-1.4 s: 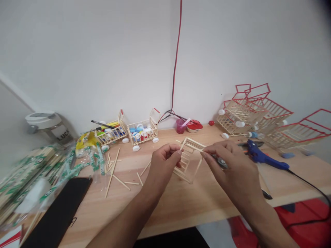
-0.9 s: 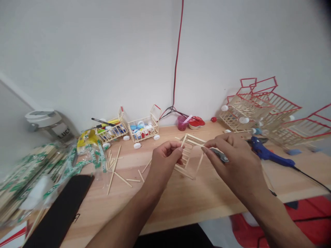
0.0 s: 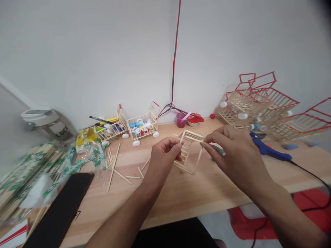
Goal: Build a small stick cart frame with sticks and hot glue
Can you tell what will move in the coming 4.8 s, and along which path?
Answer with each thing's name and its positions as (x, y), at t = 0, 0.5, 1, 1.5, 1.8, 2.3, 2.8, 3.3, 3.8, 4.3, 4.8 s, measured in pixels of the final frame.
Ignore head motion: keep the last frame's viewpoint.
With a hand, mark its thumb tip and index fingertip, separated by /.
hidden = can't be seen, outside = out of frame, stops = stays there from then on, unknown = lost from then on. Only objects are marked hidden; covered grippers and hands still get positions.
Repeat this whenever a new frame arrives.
unfinished wooden stick cart frame: (188, 152) (188, 152) (188, 149) (187, 152) (186, 156) stops
short wooden stick: (192, 139) (192, 139) (198, 136) (193, 136) (192, 137) (192, 133) (184, 139) (185, 134) (190, 126) (181, 137) (179, 139)
left hand: (184, 145)/(184, 146) (184, 145)/(184, 146) (182, 146)/(183, 145) (184, 144)/(182, 147) (183, 144)/(180, 148) (174, 137)/(171, 141) (189, 141)/(185, 144) (190, 138)/(188, 140) (173, 136)/(172, 142) (181, 142)/(177, 148) (180, 146)/(177, 151)
right hand: (204, 141)/(207, 145) (204, 141)/(206, 145) (207, 141)/(207, 145) (203, 140)/(202, 140) (201, 142)/(200, 142) (201, 139)/(200, 140) (191, 144)/(191, 143) (188, 140)/(191, 140) (194, 132)/(192, 129) (185, 137)/(188, 140) (184, 137)/(187, 141)

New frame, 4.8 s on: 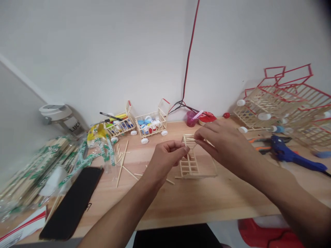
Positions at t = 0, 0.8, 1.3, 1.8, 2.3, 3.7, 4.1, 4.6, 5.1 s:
unfinished wooden stick cart frame: (195, 159) (196, 159) (196, 159) (196, 159) (197, 159) (197, 154) (191, 150) stops
right hand: (197, 137)/(200, 142) (196, 139)/(201, 143) (197, 139)/(201, 143) (197, 138)/(200, 142) (197, 139)/(200, 142) (209, 136)/(206, 148) (204, 135)/(205, 147) stops

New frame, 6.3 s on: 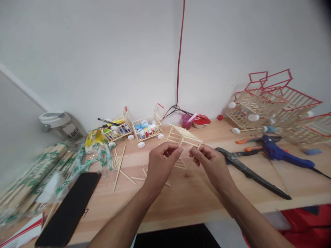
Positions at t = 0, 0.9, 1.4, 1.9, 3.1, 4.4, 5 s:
left hand: (182, 149)/(182, 152) (181, 149)/(181, 156) (182, 148)/(179, 159) (182, 149)/(178, 161) (183, 148)/(179, 161) (180, 150)/(179, 151) (183, 152)/(182, 154)

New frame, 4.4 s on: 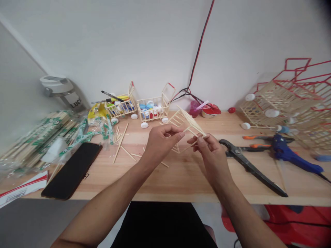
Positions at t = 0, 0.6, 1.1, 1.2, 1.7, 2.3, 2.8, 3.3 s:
unfinished wooden stick cart frame: (185, 130) (186, 130) (186, 130) (186, 130) (186, 130) (185, 129) (181, 131) (178, 134)
left hand: (186, 133)/(184, 134) (188, 135)/(187, 137) (190, 136)/(188, 138) (190, 136)/(188, 137) (189, 136)/(187, 137) (186, 132)/(183, 132) (180, 124)/(176, 128) (176, 124)/(171, 130)
right hand: (198, 138)/(195, 142) (199, 136)/(197, 141) (201, 136)/(197, 140) (200, 136)/(197, 140) (200, 136)/(198, 141) (198, 136)/(195, 138) (199, 133)/(193, 135) (190, 130)/(188, 137)

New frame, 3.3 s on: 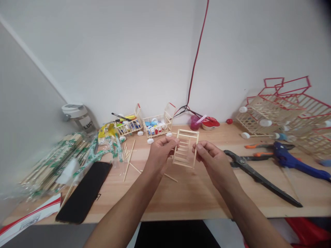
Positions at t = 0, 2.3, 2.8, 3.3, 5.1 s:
blue hot glue gun: (293, 161) (289, 159) (291, 158) (293, 155) (242, 154)
right hand: (195, 144)/(194, 150) (292, 165)/(293, 162) unknown

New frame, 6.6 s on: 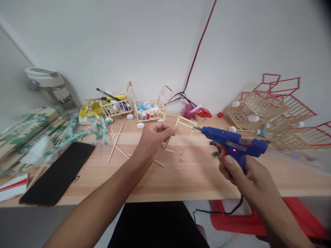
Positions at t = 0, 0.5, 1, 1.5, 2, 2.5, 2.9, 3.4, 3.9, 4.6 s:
unfinished wooden stick cart frame: (178, 134) (178, 135) (178, 135) (178, 135) (178, 135) (179, 134) (178, 133) (177, 133) (177, 127) (182, 121)
blue hot glue gun: (234, 143) (234, 142) (235, 143) (234, 146) (239, 147) (245, 139) (236, 139) (233, 143) (246, 132) (219, 142)
left hand: (179, 128)/(175, 131) (179, 128)/(175, 132) (179, 129)/(175, 132) (178, 128)/(175, 131) (178, 129)/(174, 131) (178, 128)/(174, 130) (176, 126)/(173, 129) (175, 125)/(171, 128) (170, 121)/(168, 123) (166, 115)/(163, 120)
right hand: (222, 156)/(224, 170) (223, 155)/(229, 173) (226, 156)/(232, 168) (224, 160)/(229, 171) (227, 160)/(228, 168) (231, 151)/(226, 158) (224, 151)/(226, 166) (222, 155)/(228, 169) (238, 144)/(224, 148) (215, 149)/(203, 156)

